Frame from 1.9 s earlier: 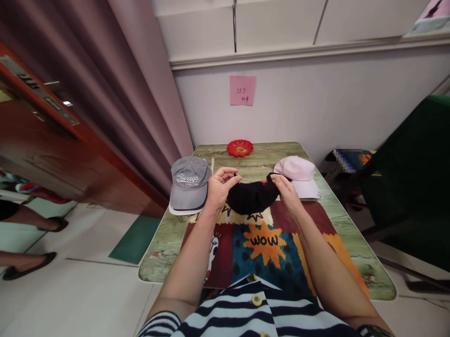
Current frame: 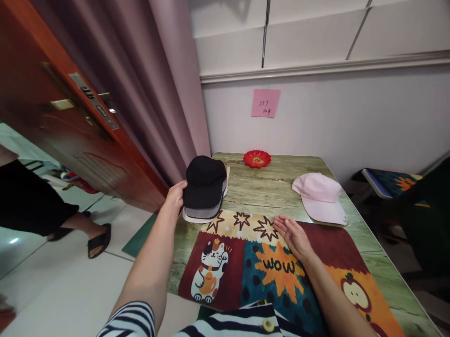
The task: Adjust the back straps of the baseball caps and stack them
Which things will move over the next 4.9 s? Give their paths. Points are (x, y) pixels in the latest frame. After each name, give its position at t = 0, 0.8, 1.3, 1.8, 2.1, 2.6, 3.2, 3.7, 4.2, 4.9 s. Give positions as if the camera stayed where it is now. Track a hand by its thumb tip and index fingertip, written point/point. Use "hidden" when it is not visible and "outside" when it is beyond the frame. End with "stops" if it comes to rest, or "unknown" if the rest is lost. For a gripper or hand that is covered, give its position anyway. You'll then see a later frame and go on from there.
black baseball cap: (205, 181) (210, 182) (209, 189) stops
pink baseball cap: (320, 196) (320, 196) (320, 196) (316, 192) (312, 193) (282, 199) (279, 202) (275, 203) stops
left hand: (191, 184)/(191, 181) (220, 193)/(192, 180) (244, 218)/(229, 197) (254, 235)/(250, 216) (253, 235)/(249, 217) (274, 210)/(266, 195) (274, 207)/(271, 207) (277, 210)/(273, 211) (276, 210)/(271, 211) (277, 216)/(278, 210)
right hand: (285, 220)/(282, 217) (286, 219)/(283, 217) (311, 196)/(311, 196) (320, 187)/(328, 180) (319, 187)/(322, 185) (299, 217)/(295, 205) (282, 211)/(280, 203) (277, 210)/(276, 206) (276, 211)/(274, 205) (279, 210)/(278, 215)

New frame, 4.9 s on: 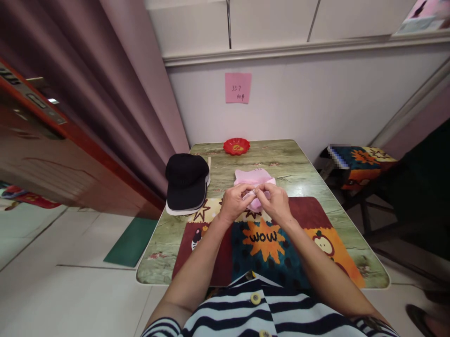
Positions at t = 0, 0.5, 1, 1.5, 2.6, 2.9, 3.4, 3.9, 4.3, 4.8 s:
pink baseball cap: (253, 184) (252, 183) (253, 185) (254, 184) (257, 188) (256, 187) (263, 199) (254, 225) (245, 203) (178, 166)
left hand: (255, 195)/(256, 190) (252, 192)/(254, 185) (253, 196)/(256, 188) (253, 195)/(255, 188) (248, 192)/(247, 185) (244, 185)/(241, 177) (224, 150)/(223, 144) (234, 220)/(235, 223) (231, 205)/(230, 202) (166, 174)/(158, 172)
right hand: (257, 189)/(257, 194) (255, 188)/(253, 187) (258, 190)/(259, 194) (254, 190)/(258, 192) (271, 183)/(270, 187) (268, 198)/(268, 186) (282, 163)/(285, 162) (270, 187)/(273, 191) (279, 192)/(276, 189) (266, 196)/(267, 193)

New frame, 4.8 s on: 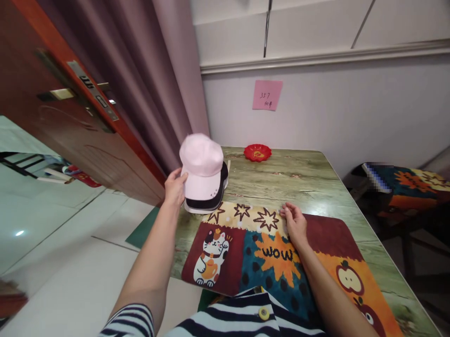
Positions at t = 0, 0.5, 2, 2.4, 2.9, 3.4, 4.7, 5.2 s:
pink baseball cap: (202, 166) (206, 172) (207, 174) (207, 174) (206, 183) stops
left hand: (190, 172)/(184, 169) (191, 177)/(187, 173) (217, 187)/(189, 170) (217, 189)/(190, 173) (263, 185)/(262, 200) (270, 173)/(276, 201) (264, 182)/(271, 210) (261, 220)/(260, 217)
right hand: (286, 208)/(286, 205) (283, 209)/(282, 207) (281, 210)/(279, 207) (282, 209)/(280, 207) (283, 190)/(276, 208) (298, 176)/(283, 197) (293, 185)/(282, 205) (273, 214)/(272, 218)

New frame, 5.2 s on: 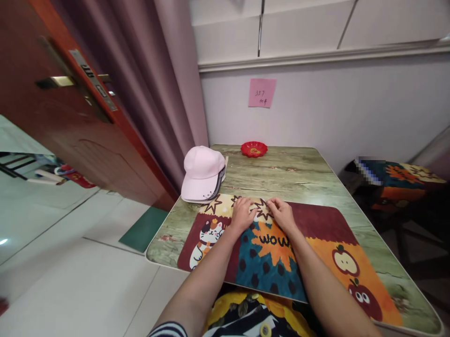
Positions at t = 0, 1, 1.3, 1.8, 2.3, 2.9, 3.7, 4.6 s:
pink baseball cap: (202, 171) (202, 171) (202, 171) (202, 169) (203, 168) (211, 151) (267, 179) (265, 177)
right hand: (268, 202)/(268, 208) (266, 205)/(266, 209) (266, 205)/(266, 209) (266, 205)/(266, 209) (266, 205)/(266, 209) (265, 204)/(266, 209) (280, 194)/(280, 187) (279, 185)/(280, 177)

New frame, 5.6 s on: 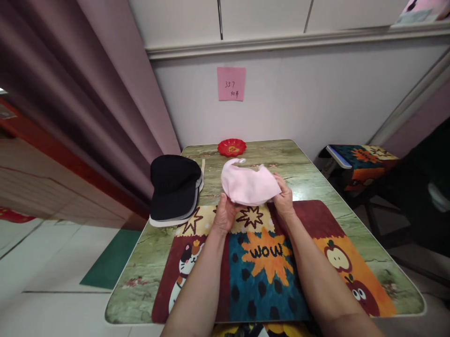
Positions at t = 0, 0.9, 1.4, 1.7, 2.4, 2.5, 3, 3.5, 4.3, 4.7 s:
pink baseball cap: (250, 184) (247, 188) (250, 188) (243, 185) (239, 186) (240, 187) (247, 187) stops
left hand: (225, 191)/(233, 186) (241, 202)/(231, 193) (244, 183)/(244, 173) (230, 189)/(230, 179) (229, 181)/(230, 181) (230, 180)/(230, 179) (233, 174)/(235, 171) (240, 174)/(242, 173) (251, 177)/(250, 173) (235, 172)/(233, 167)
right hand: (268, 190)/(269, 186) (262, 192)/(269, 180) (259, 192)/(267, 178) (261, 191)/(264, 178) (244, 182)/(246, 179) (248, 181)/(248, 179) (263, 168)/(263, 169) (248, 171)/(249, 178) (250, 171)/(252, 177) (263, 163)/(259, 170)

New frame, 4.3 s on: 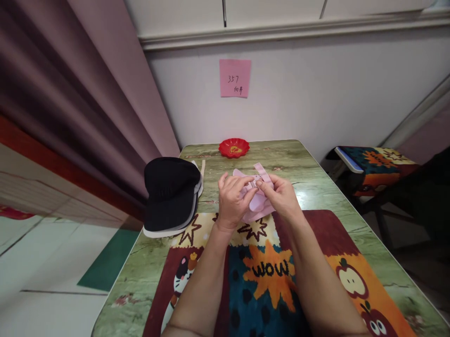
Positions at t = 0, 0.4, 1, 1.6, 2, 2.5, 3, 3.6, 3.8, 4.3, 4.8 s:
left hand: (256, 188)/(255, 182) (238, 181)/(235, 175) (246, 185)/(245, 177) (251, 186)/(249, 178) (250, 186)/(248, 178) (250, 188)/(249, 179) (250, 188)/(250, 180) stops
right hand: (256, 182)/(257, 188) (270, 173)/(266, 180) (259, 178)/(258, 184) (258, 180)/(258, 191) (255, 183)/(256, 193) (254, 184)/(255, 191) (253, 184)/(254, 189) stops

